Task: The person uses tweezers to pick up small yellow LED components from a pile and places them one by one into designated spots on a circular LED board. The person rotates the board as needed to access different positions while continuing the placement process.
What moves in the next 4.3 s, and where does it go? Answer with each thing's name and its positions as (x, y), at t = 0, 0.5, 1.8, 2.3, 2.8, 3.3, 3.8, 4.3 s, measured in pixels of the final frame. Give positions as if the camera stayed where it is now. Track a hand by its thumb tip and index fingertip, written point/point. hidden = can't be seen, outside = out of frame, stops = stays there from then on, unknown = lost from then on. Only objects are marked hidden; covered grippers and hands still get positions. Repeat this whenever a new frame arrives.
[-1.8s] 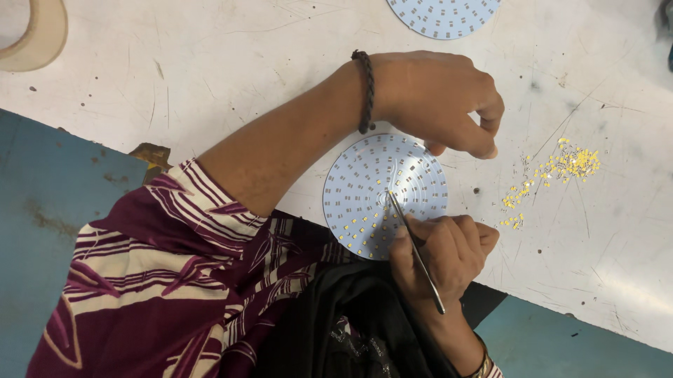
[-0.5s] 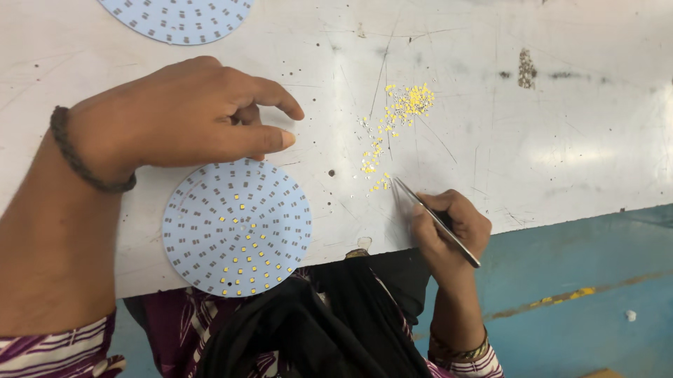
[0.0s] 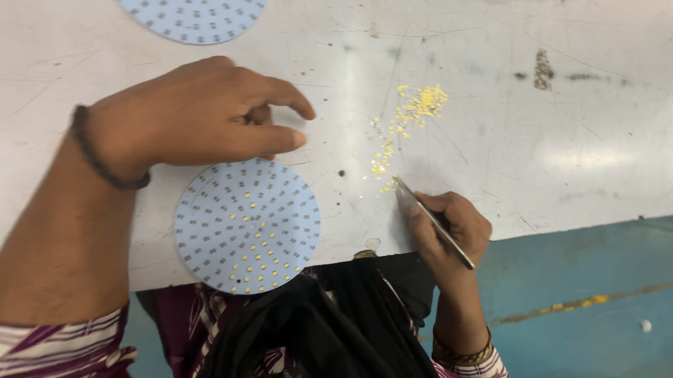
metal tweezers: (435, 224) (320, 246) (443, 218) (438, 218) (434, 225) (311, 247) (297, 227) (292, 217)
small yellow LED chip: (395, 178) (255, 224) hidden hidden hidden hidden hidden hidden
small yellow LED chip: hidden hidden (393, 181) (393, 181) (383, 187) (247, 237) (237, 238) (235, 231)
left hand: (294, 147)/(298, 114) (296, 150)/(301, 129) (314, 159)/(323, 130) (316, 160)/(326, 131) (315, 162)/(325, 133) (315, 158)/(316, 143) (330, 142)/(332, 117) (322, 145)/(334, 109)
right hand: (417, 204)/(422, 200) (291, 242)/(298, 232) (427, 207)/(429, 201) (417, 205)/(424, 203) (406, 212)/(412, 205) (286, 252)/(280, 237) (285, 245)/(260, 225) (283, 235)/(256, 218)

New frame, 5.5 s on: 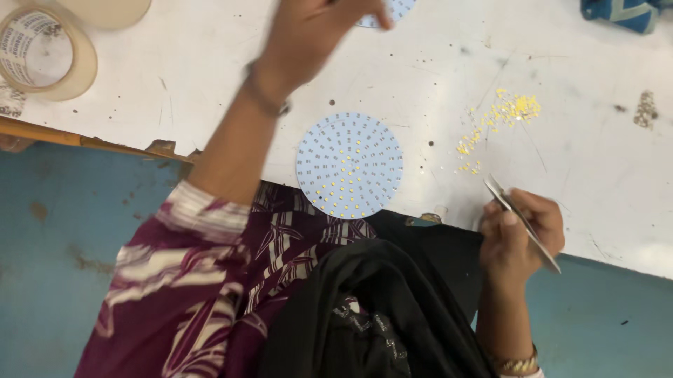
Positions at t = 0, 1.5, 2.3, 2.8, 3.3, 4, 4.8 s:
metal tweezers: (523, 225) hidden hidden (586, 213) (551, 184) (606, 246) (654, 94)
right hand: (513, 216)/(517, 206) (479, 356)/(473, 350) (533, 312)/(528, 303) (584, 218)/(577, 199) (552, 185)/(547, 163) (607, 241)/(574, 231) (649, 74)/(629, 66)

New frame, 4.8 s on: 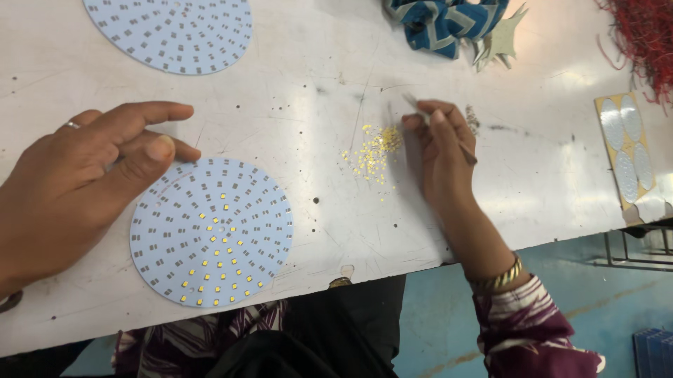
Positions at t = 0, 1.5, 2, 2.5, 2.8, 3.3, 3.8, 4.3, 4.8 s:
metal tweezers: (442, 130) (377, 266) (383, 266) (381, 282) (337, 321) (351, 304) (378, 264) stops
small yellow LED chip: hidden (335, 221) (335, 221) (329, 238) (279, 282) hidden hidden hidden hidden
left hand: (174, 149)/(186, 122) (203, 192)/(207, 149) (201, 195)/(206, 152) (203, 190)/(202, 153) (211, 187)/(209, 154) (201, 190)/(204, 151) stops
right hand: (435, 114)/(421, 107) (358, 252)/(366, 248) (364, 252)/(372, 246) (356, 265)/(366, 262) (313, 305)/(328, 300) (330, 285)/(338, 281) (358, 252)/(365, 246) (355, 251)/(362, 243) (353, 251)/(361, 241)

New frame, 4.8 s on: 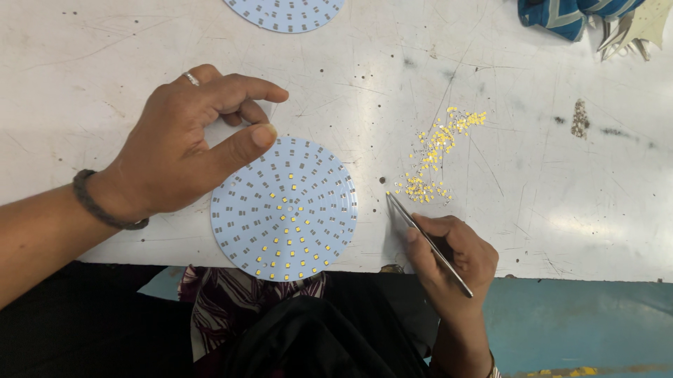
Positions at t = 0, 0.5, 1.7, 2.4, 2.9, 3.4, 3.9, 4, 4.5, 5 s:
metal tweezers: (431, 245) (366, 288) (436, 247) (432, 255) (420, 277) (369, 294) (444, 242) (442, 239) (435, 239) (436, 241)
small yellow LED chip: (389, 193) (316, 233) (318, 243) (318, 243) hidden hidden hidden hidden hidden hidden
small yellow LED chip: hidden hidden hidden (384, 202) (366, 225) (322, 242) (330, 245) stops
left hand: (276, 145)/(282, 104) (287, 144)/(288, 107) (277, 143)/(282, 101) (275, 144)/(281, 101) (283, 141)/(284, 104) (290, 143)/(289, 104) (280, 141)/(283, 98) stops
right hand: (411, 229)/(420, 221) (344, 269)/(361, 270) (418, 231)/(428, 223) (410, 238)/(422, 233) (393, 253)/(405, 251) (345, 272)/(361, 270) (429, 222)/(434, 216) (426, 221)/(433, 215) (416, 222)/(427, 217) (415, 224)/(425, 218)

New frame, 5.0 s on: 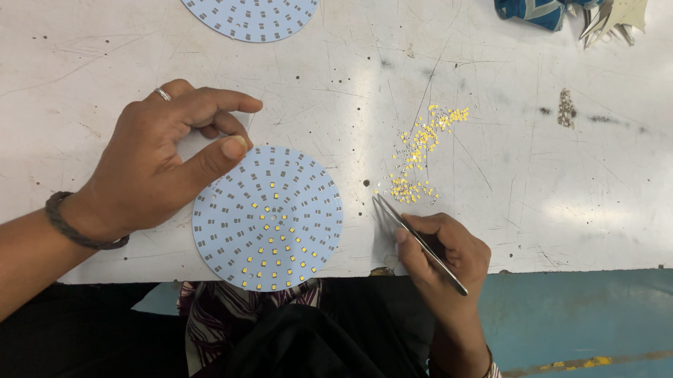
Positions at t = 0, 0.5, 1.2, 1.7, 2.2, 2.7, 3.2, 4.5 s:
metal tweezers: (422, 244) (408, 285) (380, 302) (468, 229) (428, 263) (415, 265) (415, 265) (420, 246)
small yellow LED chip: (374, 193) (352, 236) (324, 257) stops
left hand: (245, 158)/(253, 115) (257, 150)/(257, 111) (257, 148)/(255, 113) (250, 153)/(252, 110) (254, 155)/(261, 111) (255, 155)/(261, 113) (256, 158)/(260, 115) (259, 161)/(263, 116)
right hand: (400, 228)/(410, 221) (383, 261)/(396, 259) (354, 284)/(368, 278) (456, 210)/(467, 207) (409, 243)/(419, 241) (393, 247)/(408, 245) (391, 247)/(403, 243) (397, 234)/(407, 224)

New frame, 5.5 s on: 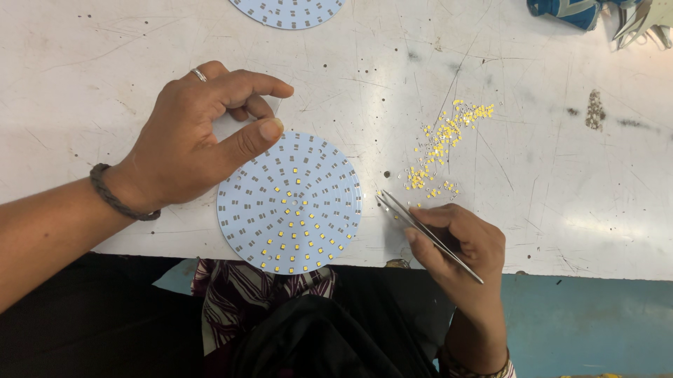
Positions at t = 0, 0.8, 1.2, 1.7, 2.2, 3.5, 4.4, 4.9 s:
metal tweezers: (432, 237) (400, 273) (453, 259) (468, 251) (468, 256) (453, 257) (449, 255) (519, 216)
small yellow LED chip: (379, 194) (340, 232) hidden hidden hidden hidden hidden hidden
small yellow LED chip: hidden hidden hidden hidden (412, 213) (398, 212) (394, 212) hidden
left hand: (282, 140)/(285, 99) (285, 143)/(286, 98) (282, 136)/(285, 96) (280, 134)/(285, 95) (283, 136)/(288, 96) (286, 138)/(288, 95) (280, 135)/(285, 93) (288, 126)/(294, 79)
right hand: (408, 228)/(419, 217) (371, 262)/(385, 255) (420, 244)/(429, 237) (446, 236)/(455, 232) (443, 241)/(454, 235) (423, 243)/(435, 236) (426, 241)/(436, 235) (536, 218)/(521, 228)

